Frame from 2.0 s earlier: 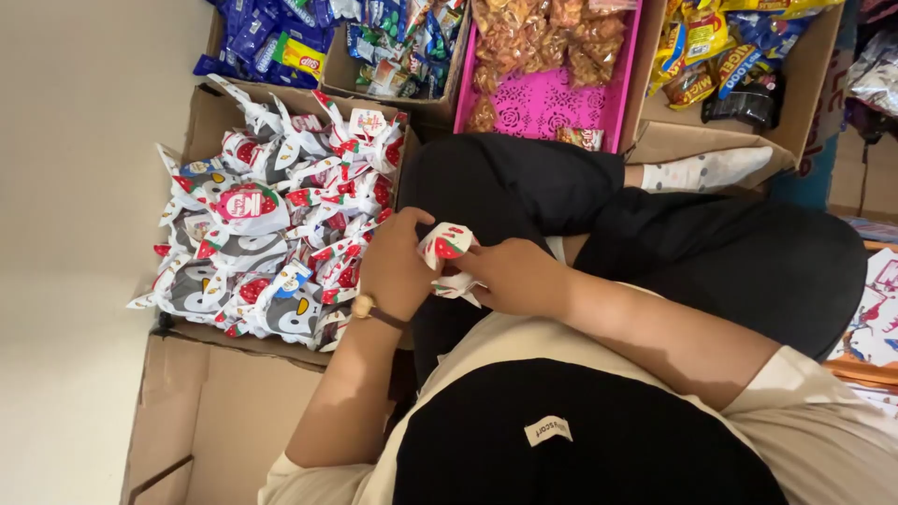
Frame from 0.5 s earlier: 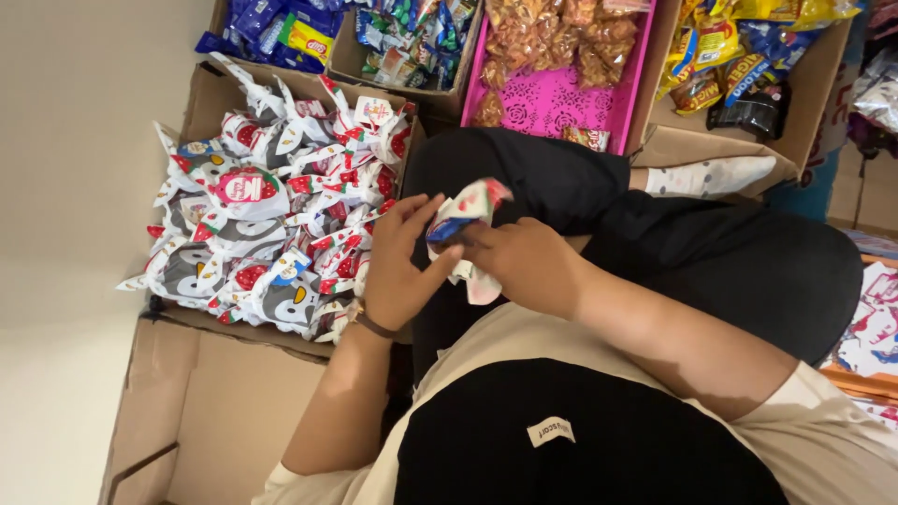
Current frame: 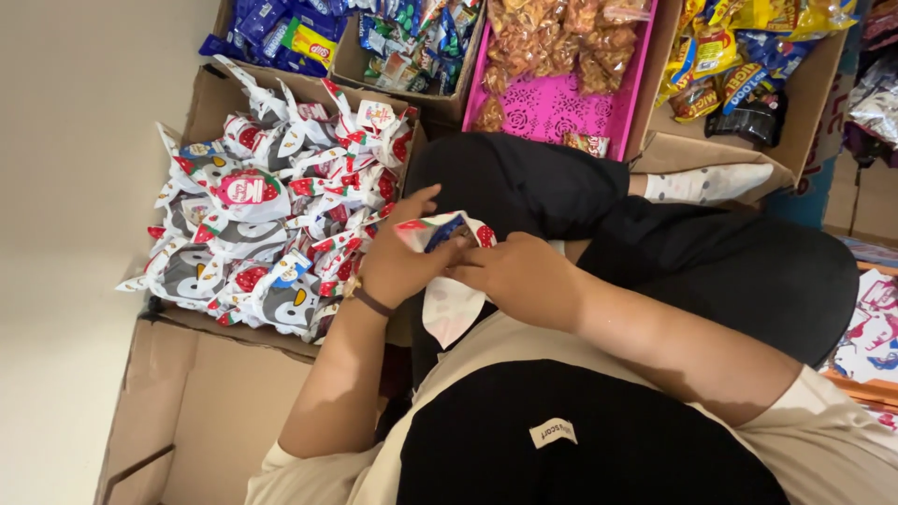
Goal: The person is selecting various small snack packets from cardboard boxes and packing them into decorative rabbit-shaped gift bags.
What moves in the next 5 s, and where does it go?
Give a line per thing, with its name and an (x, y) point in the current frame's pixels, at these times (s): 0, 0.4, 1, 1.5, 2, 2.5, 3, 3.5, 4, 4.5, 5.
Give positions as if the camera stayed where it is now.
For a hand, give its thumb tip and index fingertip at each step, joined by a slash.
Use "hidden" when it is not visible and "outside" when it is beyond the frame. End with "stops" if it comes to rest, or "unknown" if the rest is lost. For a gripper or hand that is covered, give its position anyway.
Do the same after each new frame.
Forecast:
white strawberry-print rabbit-ear gift bag: (449, 274) (454, 260) (440, 240) (425, 193) (368, 141) (363, 134) (367, 157) (432, 281) (486, 307) (489, 293) (492, 286)
yellow and green snack packet: (310, 45) (310, 45) (310, 45) (310, 45) (310, 45) (316, 82) (283, 56) (409, 230) (457, 290) (453, 287) (467, 270)
left hand: (459, 248)/(440, 194) (447, 232)/(430, 196) (419, 218)/(411, 215) (321, 133)/(337, 127) (305, 97)/(290, 80) (317, 82)/(286, 64) (280, 69)/(264, 25) (397, 238)/(411, 217) (445, 281)/(460, 282) (458, 275)/(462, 278) (460, 269)/(481, 262)
right hand: (486, 283)/(449, 275) (492, 271)/(458, 264) (472, 257)/(446, 252) (443, 175)/(436, 182) (387, 159)/(385, 162) (376, 163)/(369, 155) (397, 167)/(381, 166) (460, 290)/(451, 295) (496, 302)/(487, 298) (496, 299)/(495, 291) (510, 279)/(496, 282)

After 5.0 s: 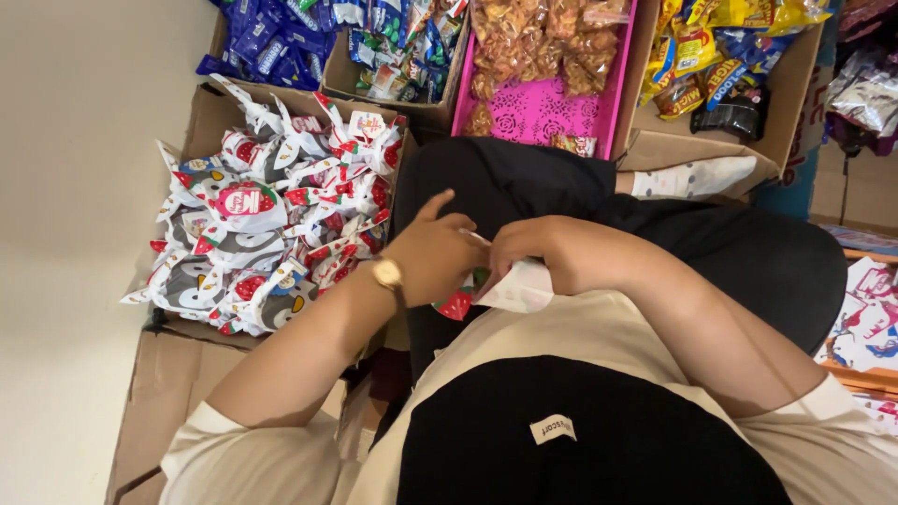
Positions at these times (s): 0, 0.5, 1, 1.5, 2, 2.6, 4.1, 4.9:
white strawberry-print rabbit-ear gift bag: (498, 288) (479, 270) (472, 267) (462, 253) (488, 250) (495, 247) (482, 252) (482, 245)
yellow and green snack packet: (473, 270) (490, 248) (466, 241) (454, 249) hidden hidden hidden hidden
blue snack packet: hidden hidden (461, 272) (445, 258) (475, 243) hidden hidden hidden
left hand: (465, 271)/(486, 264) (456, 280)/(461, 267) (450, 253)/(432, 240) (483, 288)/(440, 227) (493, 287)/(465, 213) (463, 232)/(460, 216) (432, 252)/(446, 229) (419, 218)/(443, 209)
right hand: (518, 279)/(503, 282) (516, 286)/(508, 277) (499, 278)/(495, 267) (489, 246)/(504, 183) (505, 220)/(507, 219) (517, 207)/(517, 218) (554, 198)/(561, 181) (517, 198)/(509, 196)

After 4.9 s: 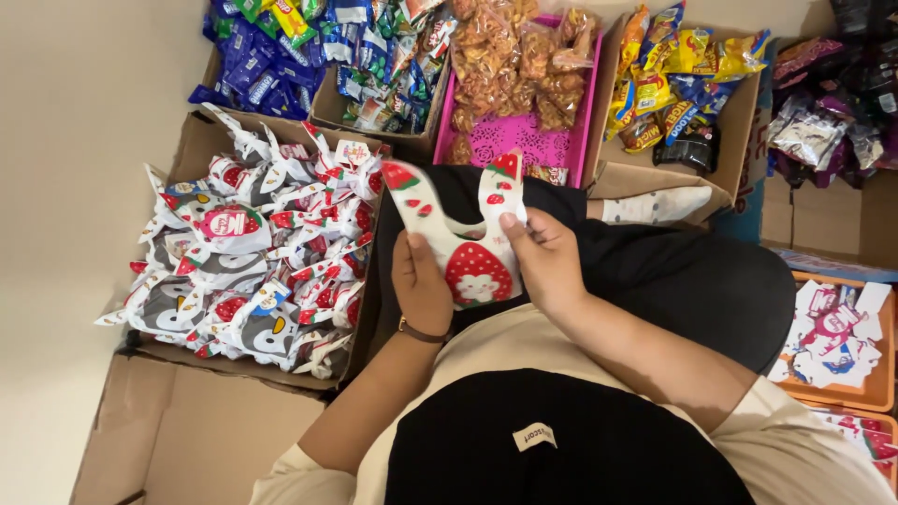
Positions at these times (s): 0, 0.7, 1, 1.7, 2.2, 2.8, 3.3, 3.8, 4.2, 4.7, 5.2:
white strawberry-print rabbit-ear gift bag: (473, 262) (482, 266) (483, 264) (502, 260) (519, 256) (442, 218) (456, 211) (462, 213) (472, 226) (515, 232) (516, 233)
pink gift tag with string: hidden hidden hidden hidden hidden hidden hidden hidden hidden (817, 228) (635, 196)
left hand: (413, 236)/(436, 229) (429, 226)/(464, 225) (429, 223)/(458, 225) (456, 215)/(479, 218) (488, 224)/(500, 227) (396, 196)/(404, 195) (411, 187)/(414, 169) (418, 185)/(424, 179) (432, 192)/(441, 190) (500, 209)/(502, 218) (496, 223)/(498, 215)
right hand: (506, 218)/(499, 217) (489, 233)/(499, 236) (523, 209)/(513, 225) (557, 210)/(538, 214) (586, 196)/(571, 188) (838, 308)/(829, 306) (767, 322)/(781, 311) (812, 317)/(825, 319) (867, 306)/(877, 291) (844, 204)/(880, 163) (655, 164)/(662, 113)

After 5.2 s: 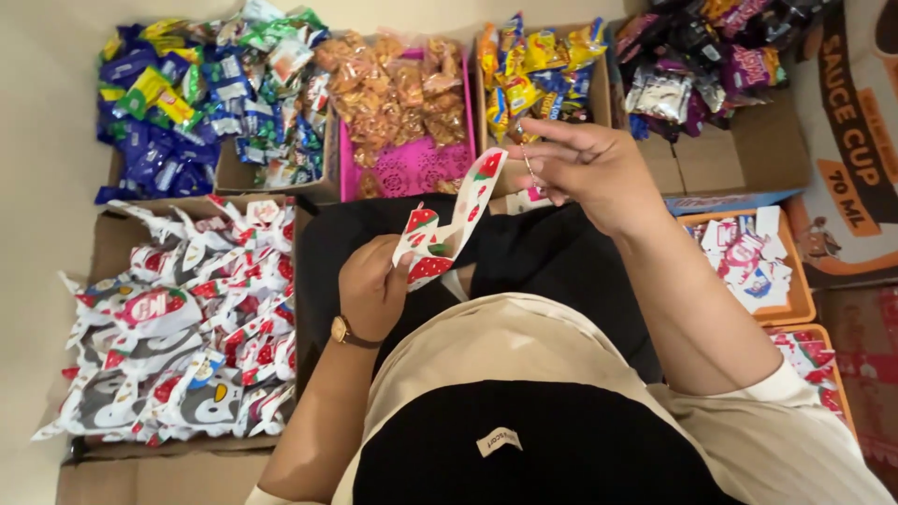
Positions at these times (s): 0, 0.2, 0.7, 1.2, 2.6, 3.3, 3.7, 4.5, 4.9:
white strawberry-print rabbit-ear gift bag: (432, 255) (429, 256) (435, 253) (452, 242) (453, 257) stops
pink gift tag with string: (530, 199) (529, 202) (533, 202) (518, 206) (534, 195) (491, 186) (503, 190) (521, 266) (499, 277)
left hand: (411, 250)/(413, 242) (413, 254)/(410, 243) (409, 262)/(419, 245) (431, 251)/(435, 236) (422, 235)/(434, 221) (437, 236)/(448, 237) (428, 236)/(437, 236) stops
right hand: (539, 167)/(533, 123) (521, 167)/(515, 116) (522, 172)/(502, 132) (546, 191)/(535, 163) (543, 174)/(540, 146) (554, 174)/(561, 167) (519, 203)/(519, 190) (528, 253)/(513, 209) (525, 214)/(507, 208)

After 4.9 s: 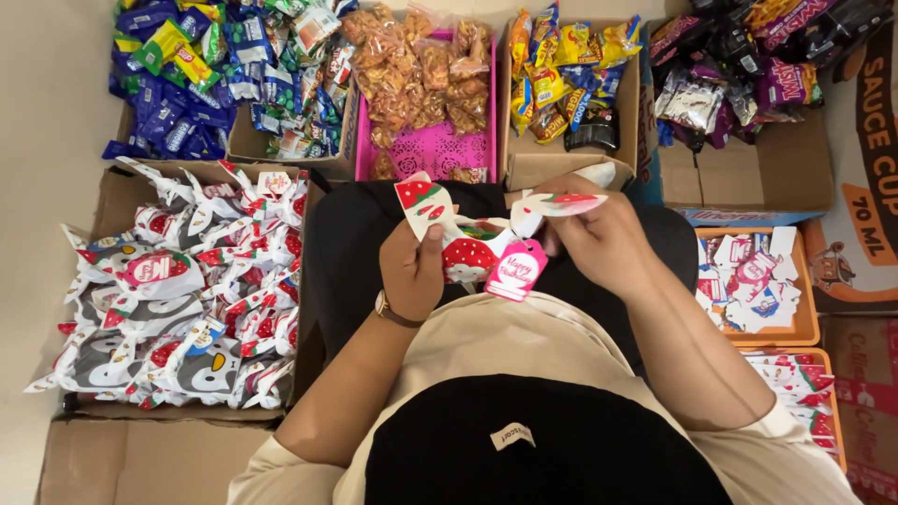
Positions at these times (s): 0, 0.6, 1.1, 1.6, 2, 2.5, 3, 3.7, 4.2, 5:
white strawberry-print rabbit-ear gift bag: (473, 252) (495, 261) (489, 253) (490, 262) (484, 254) (499, 265) (506, 266) (482, 270) (496, 274) (489, 286)
pink gift tag with string: (516, 271) (551, 258) (536, 243) (542, 261) (546, 264) (551, 267) hidden hidden hidden hidden
left hand: (445, 224)/(452, 227) (450, 223)/(470, 228) (440, 197)/(464, 212) (451, 199)/(475, 220) (436, 200)/(462, 211) (467, 215)/(486, 220) (490, 242)/(497, 249) (461, 226)/(479, 205) (495, 271)/(496, 231) (463, 237)/(483, 205)
right hand: (548, 209)/(531, 201) (570, 181)/(566, 196) (573, 172)/(562, 193) (540, 190)/(532, 187) (533, 216)/(533, 174) (537, 214)/(522, 205) (519, 225)/(509, 212) (521, 264)/(490, 261) (517, 253)/(495, 256) (512, 246)/(486, 229)

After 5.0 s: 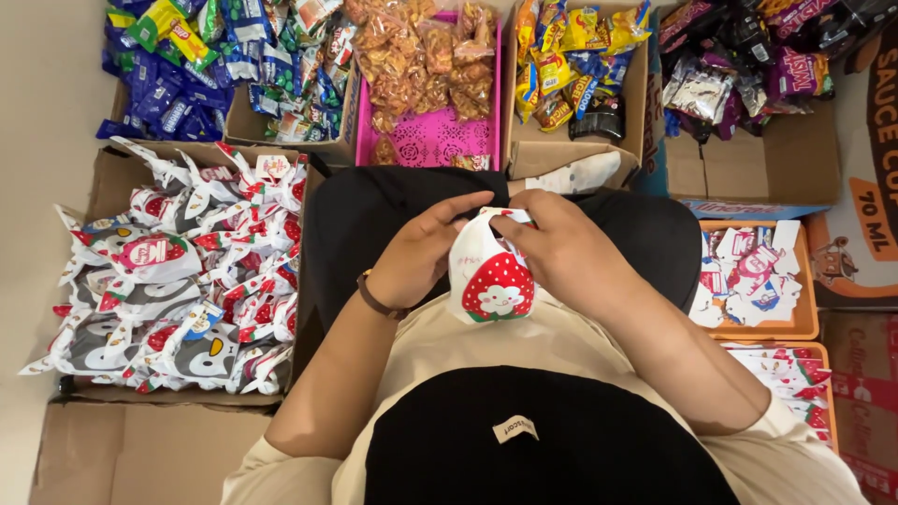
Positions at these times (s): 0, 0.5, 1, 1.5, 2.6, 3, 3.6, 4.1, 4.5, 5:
white strawberry-print rabbit-ear gift bag: (492, 275) (489, 248) (460, 240) (491, 277) (464, 273) (452, 254) (264, 275) (219, 307) (222, 301) hidden
pink gift tag with string: hidden hidden (483, 252) (532, 293) (508, 257) (462, 261) (276, 267) (224, 297) (223, 296) hidden
left hand: (468, 224)/(489, 193) (459, 220)/(478, 203) (426, 200)/(437, 191) (465, 226)/(482, 177) (467, 230)/(474, 229) (440, 229)/(443, 219) (220, 264)/(234, 267) (166, 306)/(109, 289) (204, 312)/(189, 287) (194, 276)/(142, 277)
right hand: (518, 235)/(492, 217) (498, 250)/(485, 241) (483, 280)/(468, 277) (496, 259)/(484, 246) (502, 249)/(489, 203) (461, 271)/(472, 201) (519, 235)/(521, 178) (564, 218)/(571, 170) (576, 212)/(587, 168) (703, 243)/(718, 209)

